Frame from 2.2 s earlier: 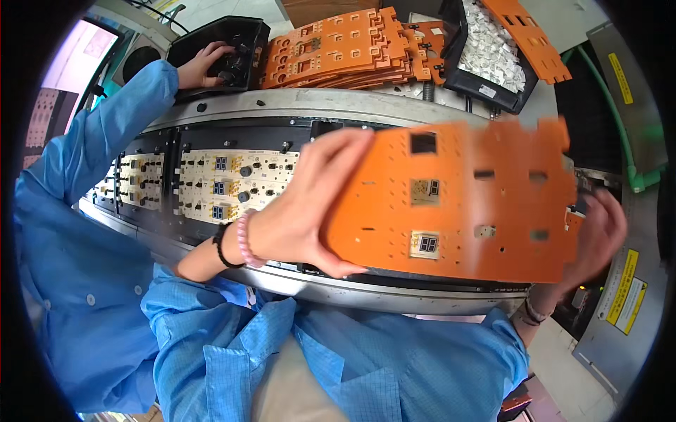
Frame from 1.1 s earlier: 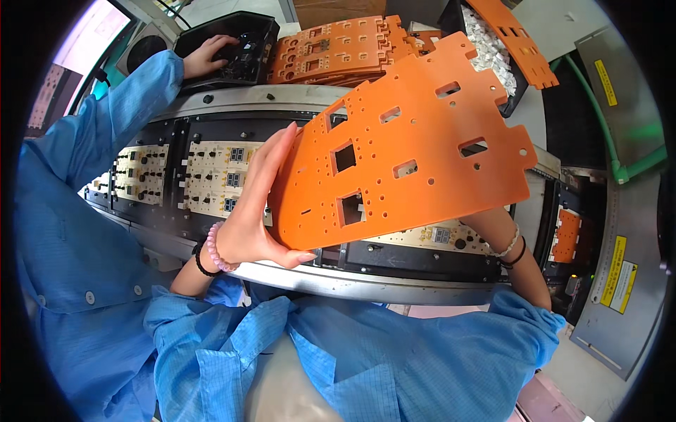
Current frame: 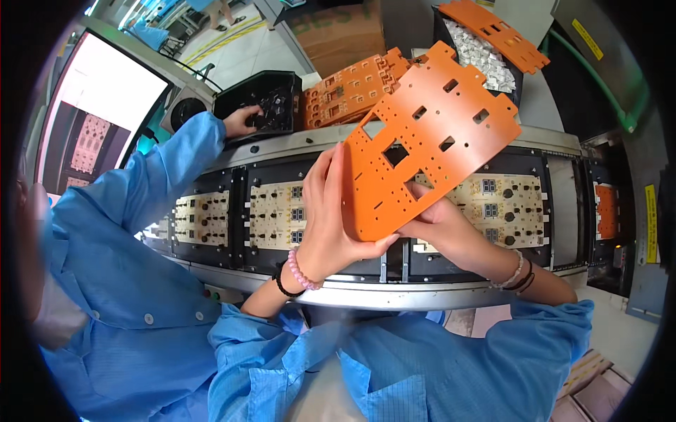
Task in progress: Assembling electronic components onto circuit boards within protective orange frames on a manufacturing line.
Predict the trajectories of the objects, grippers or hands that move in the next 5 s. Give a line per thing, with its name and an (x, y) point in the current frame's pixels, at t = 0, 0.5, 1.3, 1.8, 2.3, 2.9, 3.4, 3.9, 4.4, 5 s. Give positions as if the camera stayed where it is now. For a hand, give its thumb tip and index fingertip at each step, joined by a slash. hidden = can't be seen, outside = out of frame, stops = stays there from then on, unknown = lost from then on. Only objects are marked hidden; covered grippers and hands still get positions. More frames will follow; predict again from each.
orange perforated cover plate: (425, 142) (383, 132) (341, 155) (321, 166) (350, 206) (338, 205) (324, 187) (291, 189) (275, 188) (281, 195)
black carrier tray with circuit board: (482, 212) (482, 212) (482, 212) (482, 212) (501, 214) (494, 216) (478, 214) (437, 224) (382, 231) (323, 243)
left hand: (391, 234)/(342, 146) (360, 242)/(296, 150) unknown
right hand: (393, 222)/(381, 192) (488, 186)/(476, 173) (471, 232)/(469, 227) (471, 233)/(465, 221) (562, 182)/(541, 181) (549, 181)/(527, 183) (524, 181)/(510, 189) (501, 181)/(480, 183) (447, 183)/(431, 186) (382, 206)/(377, 206)

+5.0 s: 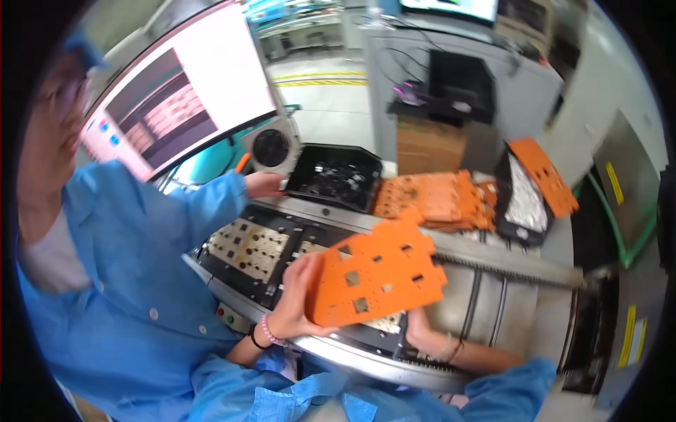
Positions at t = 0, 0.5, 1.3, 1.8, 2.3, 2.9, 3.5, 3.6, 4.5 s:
orange perforated cover plate: (372, 274) (357, 235) (354, 227) (372, 284) (373, 292) (378, 298) (386, 298) stops
black carrier tray with circuit board: (357, 311) (359, 295) (384, 300) stops
left hand: (338, 328)/(317, 258) (322, 299)/(294, 226) (310, 280)/(286, 209) (338, 313)/(353, 246) (334, 316)/(361, 256) (337, 324)/(364, 263) (323, 296)/(346, 231) (213, 217)/(263, 190) unknown
right hand: (405, 291)/(394, 288) (421, 281)/(405, 280) (461, 267)/(483, 219) (412, 321)/(400, 260) (397, 333)/(398, 279) (403, 342)/(400, 286) (430, 322)/(440, 267) (569, 246)/(535, 220) (563, 234)/(532, 201)

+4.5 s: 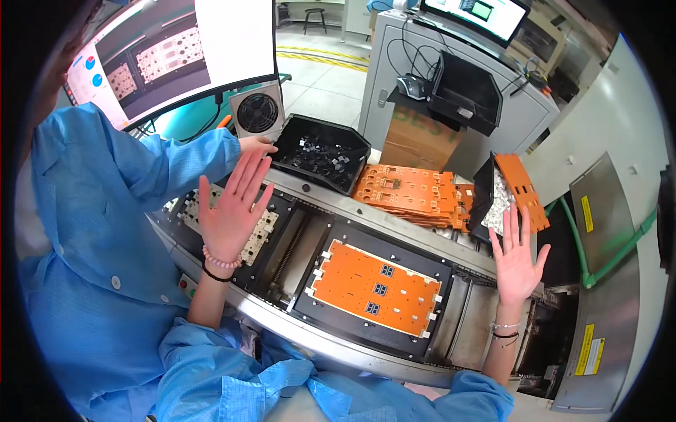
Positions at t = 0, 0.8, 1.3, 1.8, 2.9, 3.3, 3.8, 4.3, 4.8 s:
orange perforated cover plate: (376, 288) (382, 290) (382, 293) (383, 293) (385, 294) (384, 295) (387, 297) stops
right hand: (553, 241)/(526, 207) (403, 335)/(414, 280) (408, 338)/(410, 287) (411, 337)/(411, 287) (417, 344)/(414, 291) (417, 345)/(415, 290) (407, 344)/(410, 285) (412, 345)/(420, 284) (406, 350)/(420, 287)

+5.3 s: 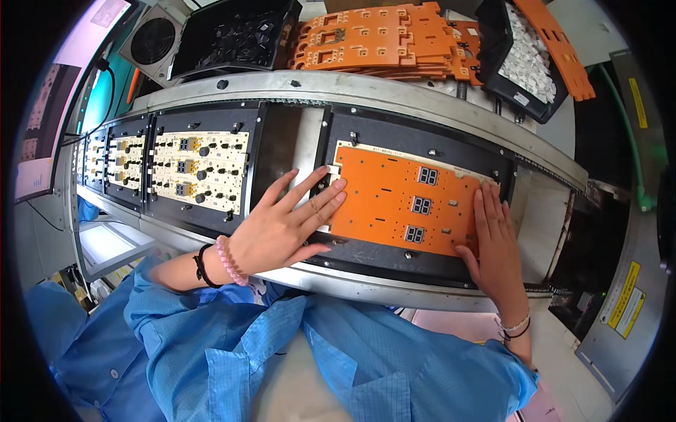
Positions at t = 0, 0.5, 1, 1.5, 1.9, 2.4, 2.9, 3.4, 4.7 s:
orange perforated cover plate: (413, 204) (415, 204) (418, 204) (417, 200) (418, 208) (415, 204) (409, 217) stops
left hand: (327, 249)/(342, 192) (337, 267)/(361, 223) (337, 245)/(356, 220) (345, 238)/(357, 220) (356, 236)/(363, 224) (315, 305)/(330, 279) (335, 296)/(360, 252) (354, 277)/(379, 234) (217, 51)/(220, 40)
right hand: (455, 247)/(478, 191) (451, 257)/(459, 215) (476, 267)/(470, 223) (474, 254)/(468, 216) (476, 259)/(473, 224) (477, 243)/(472, 215) (450, 194)/(446, 175) (421, 247)/(427, 218) (498, 46)/(498, 34)

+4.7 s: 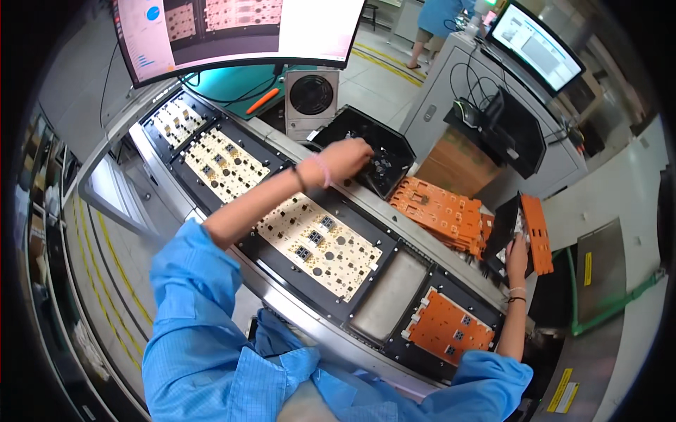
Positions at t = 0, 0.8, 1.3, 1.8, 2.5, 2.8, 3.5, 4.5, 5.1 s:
small white connectors: hidden (523, 237) (523, 263) (487, 261) (459, 267) (382, 281) (365, 291) (389, 275) (414, 277)
left hand: (363, 163)/(369, 156) (349, 143)/(353, 141) (354, 138)/(358, 139) (312, 210)/(312, 205) (314, 200)/(317, 192) (337, 159)/(341, 152) (334, 142)/(339, 137) (297, 227)/(297, 222) (297, 148)/(292, 146)
right hand: (510, 241)/(514, 233) (521, 235)/(521, 232) (526, 260)/(524, 249) (496, 261)/(489, 249) (464, 263)/(457, 257) (385, 288)/(385, 278) (363, 292)/(369, 288) (394, 280)/(393, 274) (423, 272)/(416, 264)

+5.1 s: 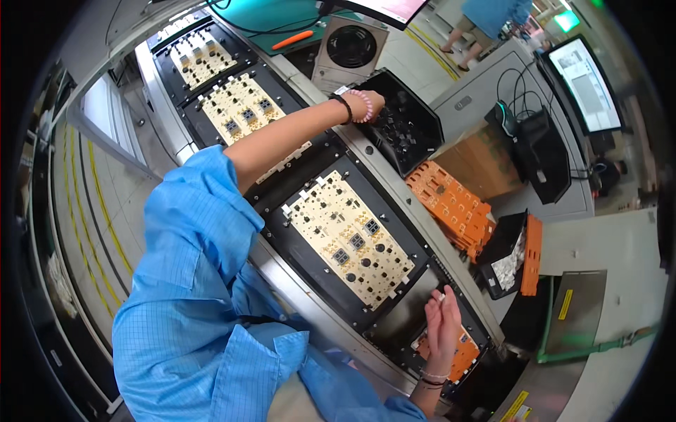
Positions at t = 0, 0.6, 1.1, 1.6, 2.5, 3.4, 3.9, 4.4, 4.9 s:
small white connectors: (440, 298) (419, 298) (415, 293) (412, 299) (387, 314) hidden hidden hidden hidden
left hand: (362, 120)/(357, 116) (380, 201)/(393, 203) (336, 231)/(343, 227) (337, 232)/(343, 228) (330, 239)/(345, 238) (293, 216)/(300, 211) (280, 206)/(293, 199) (307, 199)/(321, 202) (408, 157)/(426, 143)
right hand: (450, 297)/(445, 286) (423, 298)/(424, 293) (416, 295)/(416, 287) (410, 304)/(417, 294) (385, 321)/(392, 317) (420, 306)/(440, 295) (402, 298)/(422, 293) (391, 283)/(419, 280) (390, 294)/(417, 278)

